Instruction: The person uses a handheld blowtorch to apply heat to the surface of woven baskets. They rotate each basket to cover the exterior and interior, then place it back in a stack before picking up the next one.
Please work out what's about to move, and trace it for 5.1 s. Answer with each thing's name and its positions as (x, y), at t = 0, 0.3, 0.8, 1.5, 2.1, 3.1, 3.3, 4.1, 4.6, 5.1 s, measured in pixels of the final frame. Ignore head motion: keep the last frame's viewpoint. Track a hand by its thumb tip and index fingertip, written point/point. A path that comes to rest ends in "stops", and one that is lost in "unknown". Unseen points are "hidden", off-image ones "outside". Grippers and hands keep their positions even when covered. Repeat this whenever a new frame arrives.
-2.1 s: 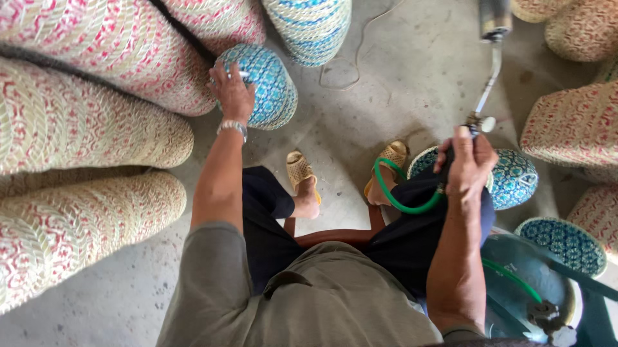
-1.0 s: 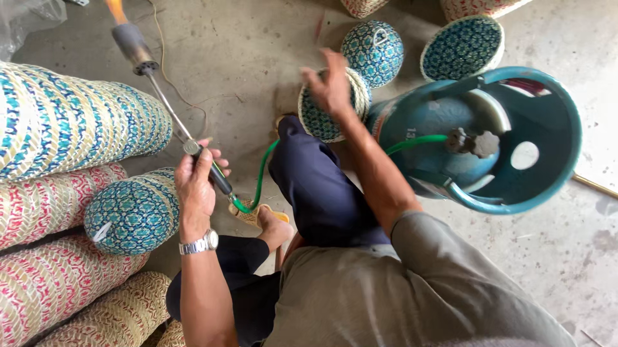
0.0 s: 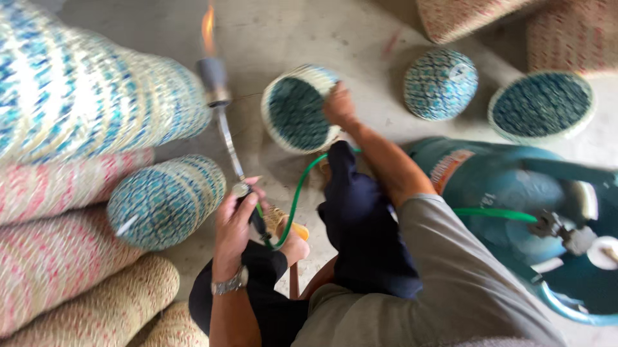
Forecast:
gas blowtorch with green hose: (235, 164) (222, 158) (233, 153) (219, 161) (205, 156) (228, 151) (239, 155) (240, 194) (255, 236) (279, 215)
blue woven dome basket: (440, 84) (440, 84) (436, 81) (311, 106) (250, 190) stops
blue woven dome basket: (542, 106) (542, 106) (542, 106) (542, 106) (542, 106) (539, 106) (497, 100) (338, 97) (294, 84) (295, 132)
blue woven dome basket: (303, 108) (283, 143) stops
blue woven dome basket: (296, 113) (280, 147) stops
blue woven dome basket: (313, 96) (272, 107) stops
left hand: (254, 195)/(256, 180) (243, 188)/(246, 175) (252, 186)/(255, 175) (237, 189)/(241, 175) (230, 195)/(233, 180) (251, 182)/(253, 172) (257, 183)/(259, 173) (262, 213)/(264, 202) (283, 253)/(280, 236) (307, 231)/(310, 225)
right hand: (320, 101)/(330, 87) (336, 95)/(352, 71) (428, 78)/(440, 67) (341, 64)/(339, 64) (330, 103)/(336, 92) (461, 124)/(483, 113) (440, 109)/(448, 103) (338, 120)/(338, 103) (306, 173)/(297, 165) (317, 244)/(303, 228)

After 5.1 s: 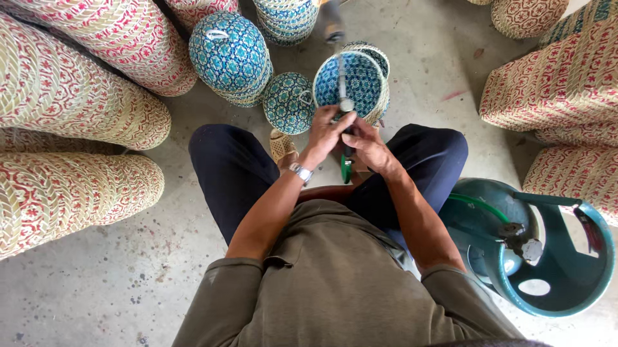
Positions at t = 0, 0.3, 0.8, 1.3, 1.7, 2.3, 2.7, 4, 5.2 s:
gas blowtorch with green hose: (343, 89) (410, 64) (433, 24) (414, 21) (404, 28) (398, 86) (354, 127) (377, 127) (356, 129)
blue woven dome basket: (289, 102) (289, 102) (289, 102) (289, 104) (286, 118) (244, 50) (194, 31) (197, 69) (194, 61)
left hand: (353, 117)/(354, 120) (334, 107)/(330, 102) (264, 94)/(259, 104) (268, 92)/(266, 110) (266, 112)/(272, 116) (196, 81)/(207, 62) (144, 86)/(157, 51) (95, 40)/(111, 65) (117, 51)/(136, 73)
right hand: (350, 134)/(343, 121) (400, 91)/(395, 97) (417, 56)/(407, 64) (400, 53)/(392, 59) (391, 59)/(386, 68) (400, 122)/(392, 133) (375, 169)/(381, 181) (394, 165)/(392, 180) (379, 164)/(389, 180)

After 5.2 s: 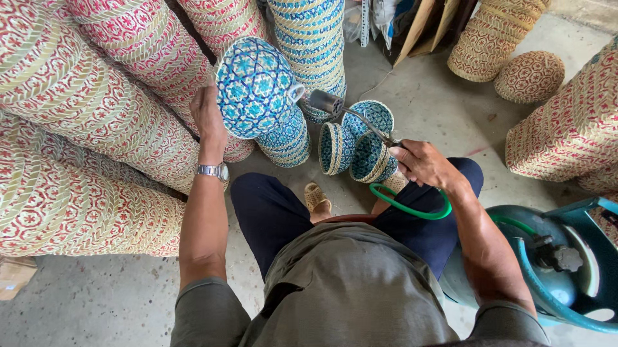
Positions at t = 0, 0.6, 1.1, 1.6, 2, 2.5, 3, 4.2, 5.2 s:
gas blowtorch with green hose: (369, 125) (358, 116) (352, 125) (357, 136) (375, 127) (366, 116) (377, 110) (388, 89) (345, 128)
blue woven dome basket: (255, 88) (286, 101) (280, 98) (254, 91) (258, 90) (275, 93) (246, 80) (321, 115) (313, 120)
left hand: (210, 81)/(218, 97) (262, 110)/(268, 106) (262, 110)/(265, 104) (225, 115)/(233, 107) (212, 112)/(225, 100) (263, 119)/(263, 108) (264, 134)/(271, 127) (345, 171)/(348, 155) (283, 146)/(283, 136)
right hand: (390, 150)/(402, 168) (381, 138)/(394, 152) (377, 149)/(392, 157) (383, 157)/(397, 172) (398, 145)/(406, 162) (398, 140)/(409, 158) (401, 134)/(413, 152) (365, 130)/(381, 132) (371, 156)/(382, 155)

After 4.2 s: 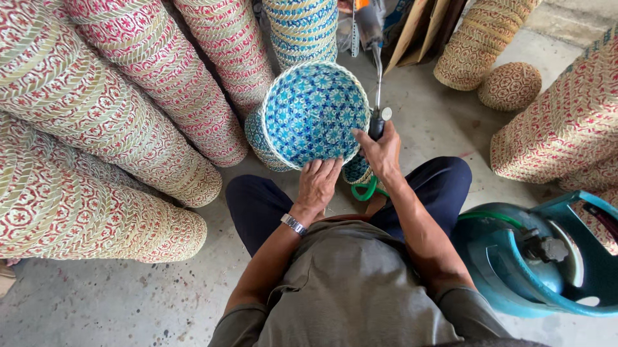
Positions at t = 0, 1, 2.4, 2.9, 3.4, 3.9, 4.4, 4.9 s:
gas blowtorch with green hose: (379, 92) (338, 128) (351, 121) (337, 152) (331, 135) (351, 136) (342, 136) (322, 143)
blue woven dome basket: (315, 116) (306, 122) (261, 104) (267, 101) (287, 105) (278, 105) (299, 112) (311, 123)
left hand: (337, 170)/(341, 155) (277, 146)/(277, 138) (259, 146)/(254, 140) (257, 142)/(248, 136) (272, 147)/(269, 141) (263, 147)/(258, 136) (274, 147)/(276, 142) (280, 149)/(283, 149)
right hand: (357, 131)/(372, 132) (363, 154)/(373, 154) (372, 150)/(386, 157) (363, 170)/(376, 173) (348, 162)/(361, 163) (371, 163)/(386, 167) (361, 165)/(376, 166) (348, 166)/(360, 162)

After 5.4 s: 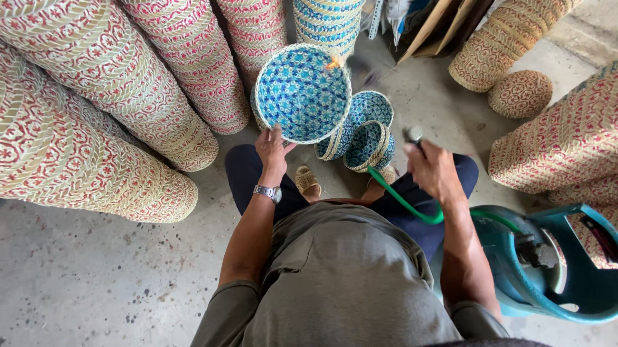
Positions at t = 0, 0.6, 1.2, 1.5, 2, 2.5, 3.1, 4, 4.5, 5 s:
gas blowtorch with green hose: (396, 114) (399, 94) (360, 127) (375, 118) (379, 102) (354, 131) (436, 83) (466, 70) (460, 78) (460, 75)
blue woven dome basket: (302, 93) (336, 128) (283, 101) (269, 92) (270, 92) (263, 85) (254, 77) (263, 93) (265, 87) (265, 87)
blue woven dome basket: (335, 143) (335, 143) (335, 143) (335, 143) (335, 143) (335, 143) (335, 143) (335, 143) (335, 143) (326, 132)
blue woven dome basket: (324, 147) (324, 147) (324, 147) (324, 147) (324, 147) (324, 147) (324, 147) (324, 147) (324, 147) (316, 124)
left hand: (277, 126)/(281, 125) (328, 161)/(314, 135) (261, 112)/(265, 113) (231, 107)/(238, 104) (222, 102)/(228, 101) (231, 106)/(237, 94) (223, 90)/(230, 81) (260, 91)/(236, 87) (266, 66)/(263, 62) (328, 113)/(315, 98)
right hand: (405, 146)/(410, 160) (381, 128)/(390, 137) (389, 152)/(398, 165) (394, 146)/(405, 162) (399, 134)/(409, 151) (383, 157)/(392, 166) (435, 113)/(429, 123) (456, 98)/(444, 108) (453, 103)/(439, 109) (448, 101)/(438, 105)

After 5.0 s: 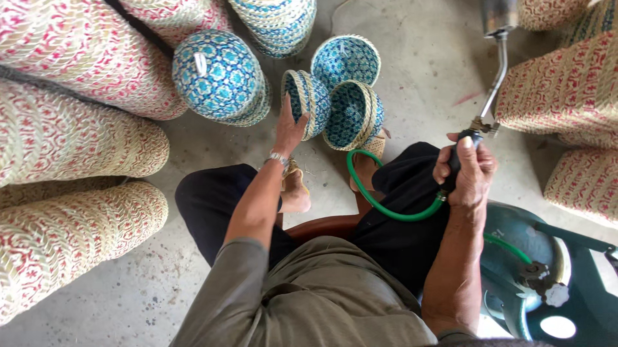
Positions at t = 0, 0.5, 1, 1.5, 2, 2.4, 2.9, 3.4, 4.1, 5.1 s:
gas blowtorch with green hose: (491, 96) (480, 101) (382, 117) (397, 126) (339, 188) (340, 198) (315, 226) (326, 215) (318, 211) (295, 234)
blue woven dome basket: (310, 104) (302, 134) (331, 131) (325, 131) (206, 97) (170, 107) (165, 89) (155, 78) (178, 106) (198, 88)
blue woven dome basket: (295, 104) (290, 134) (306, 144) (286, 179) stops
left hand: (306, 112)/(285, 92) (318, 130)/(319, 135) (330, 158)/(337, 166) (307, 187)/(309, 187) (127, 163)/(148, 173) (50, 196)/(78, 176) (71, 185)/(90, 149) (63, 190)/(80, 149) (66, 203)/(99, 210) (148, 172)/(154, 157)
right hand: (467, 140)/(453, 139) (446, 145)/(445, 143) (344, 170)/(383, 156) (376, 157)/(386, 162) (377, 224)/(386, 229) (372, 248)/(384, 247) (356, 265)/(368, 261) (360, 254)/(377, 258) (366, 252)/(384, 254) (336, 270)/(359, 253)

